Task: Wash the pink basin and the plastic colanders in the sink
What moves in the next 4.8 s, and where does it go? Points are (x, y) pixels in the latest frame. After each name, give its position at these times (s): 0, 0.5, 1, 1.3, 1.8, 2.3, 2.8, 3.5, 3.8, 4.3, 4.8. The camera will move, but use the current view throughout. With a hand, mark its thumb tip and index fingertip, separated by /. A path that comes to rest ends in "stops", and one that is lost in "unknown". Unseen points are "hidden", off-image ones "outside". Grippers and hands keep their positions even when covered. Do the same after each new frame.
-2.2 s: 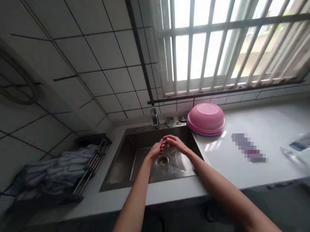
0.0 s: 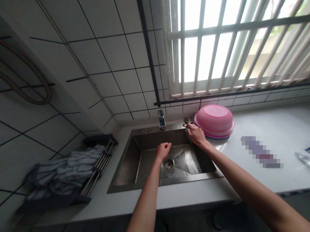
pink plastic basin: (214, 118) (214, 119) (223, 85) (196, 129) (168, 148) (170, 152) (168, 155) (168, 160) (172, 157) (170, 157) (167, 155)
green dishcloth: (188, 127) (208, 132) (238, 104) (222, 126) (182, 138) (182, 139) (185, 137) (180, 144) (181, 145) stops
left hand: (171, 144)/(167, 151) (172, 144)/(167, 151) (167, 141)/(165, 149) (156, 138)/(158, 145) (163, 117)/(166, 112) (155, 131)/(152, 126) (150, 151)/(152, 149) (154, 154)/(159, 148) (157, 155)/(157, 144) (155, 152)/(155, 145) (154, 148)/(156, 144)
right hand: (188, 129)/(186, 128) (210, 132)/(208, 131) (234, 96)/(234, 96) (209, 126)/(214, 129) (177, 138)/(178, 138) (178, 139)/(178, 140) (181, 135)/(179, 136) (177, 148)/(175, 141) (180, 145)/(178, 143) (181, 146)/(180, 146) (179, 150)/(179, 148)

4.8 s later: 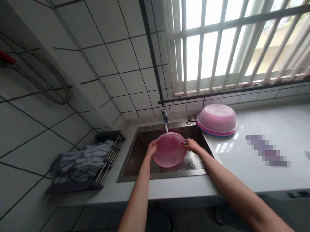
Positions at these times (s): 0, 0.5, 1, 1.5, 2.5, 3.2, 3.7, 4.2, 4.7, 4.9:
pink plastic basin: (170, 150) (170, 151) (173, 153) (174, 149) (180, 152) (172, 148) (174, 153) stops
green dishcloth: (185, 143) (186, 142) (185, 139) (187, 137) (190, 134) (185, 141) (180, 146) (180, 138) (180, 148) (184, 144)
left hand: (158, 144)/(160, 140) (161, 142)/(160, 138) (165, 116)/(164, 107) (165, 135)/(158, 127) (171, 147)/(171, 142) (166, 139)/(161, 136) (170, 143)/(166, 142) (169, 142)/(167, 141) stops
right hand: (182, 146)/(182, 144) (183, 144)/(182, 143) (183, 140)/(181, 140) (185, 136)/(184, 136) (185, 134)/(186, 132) (188, 126)/(187, 136) (180, 138)/(181, 144) (183, 135)/(180, 133) (179, 141)/(177, 142) (184, 133)/(181, 134)

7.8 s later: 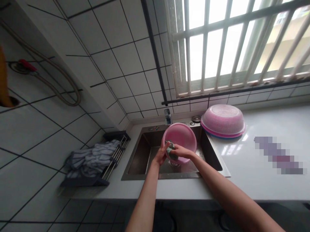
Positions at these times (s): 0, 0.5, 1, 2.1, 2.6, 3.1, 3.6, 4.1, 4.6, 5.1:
green dishcloth: (171, 151) (170, 147) (174, 140) (179, 137) (176, 143) (170, 151) (172, 150) (175, 143) (177, 142) (177, 141)
right hand: (169, 153)/(169, 151) (170, 152)/(170, 150) (172, 145)/(174, 145) (177, 135)/(177, 136) (174, 143)/(175, 144) (168, 152)/(170, 152) (169, 150)/(173, 152) (172, 143)/(174, 146) (175, 139)/(178, 141) (175, 139)/(176, 141)

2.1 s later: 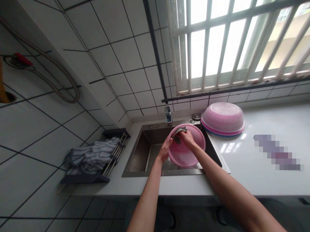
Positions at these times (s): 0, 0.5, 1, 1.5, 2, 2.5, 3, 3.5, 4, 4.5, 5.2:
green dishcloth: (179, 135) (176, 140) (170, 148) (172, 147) (175, 141) (177, 139) (178, 139) (178, 138) (176, 141) (173, 143) (173, 147)
right hand: (177, 133)/(177, 134) (174, 140)/(175, 141) (168, 150)/(170, 149) (169, 147)/(173, 150) (172, 141)/(174, 143) (176, 136)/(178, 139) (175, 136)/(177, 138) (176, 135)/(177, 138) (173, 138)/(175, 141) (171, 140)/(173, 142) (170, 143)/(173, 145)

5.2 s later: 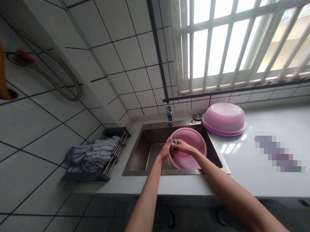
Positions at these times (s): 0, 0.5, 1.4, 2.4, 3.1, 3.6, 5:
green dishcloth: (173, 146) (175, 142) (181, 136) (175, 143) (174, 147) (172, 148) (172, 151)
right hand: (171, 142)/(174, 144) (173, 141)/(174, 142) (180, 133)/(181, 135) (173, 142)/(174, 143) (171, 144)/(174, 147) (171, 147)/(173, 148) (173, 154)/(175, 153)

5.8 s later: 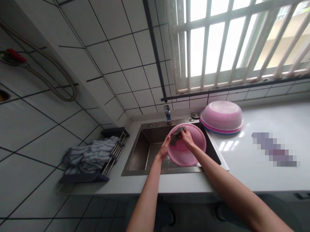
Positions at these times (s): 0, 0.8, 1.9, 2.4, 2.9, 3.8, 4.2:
green dishcloth: (177, 135) (170, 144) (171, 141) (170, 146) (170, 149) stops
right hand: (178, 130)/(179, 134) (169, 144)/(172, 146) (169, 143)/(171, 144) (169, 146)/(170, 147) (169, 145)/(171, 147) (168, 148)/(171, 150) (170, 143)/(172, 146)

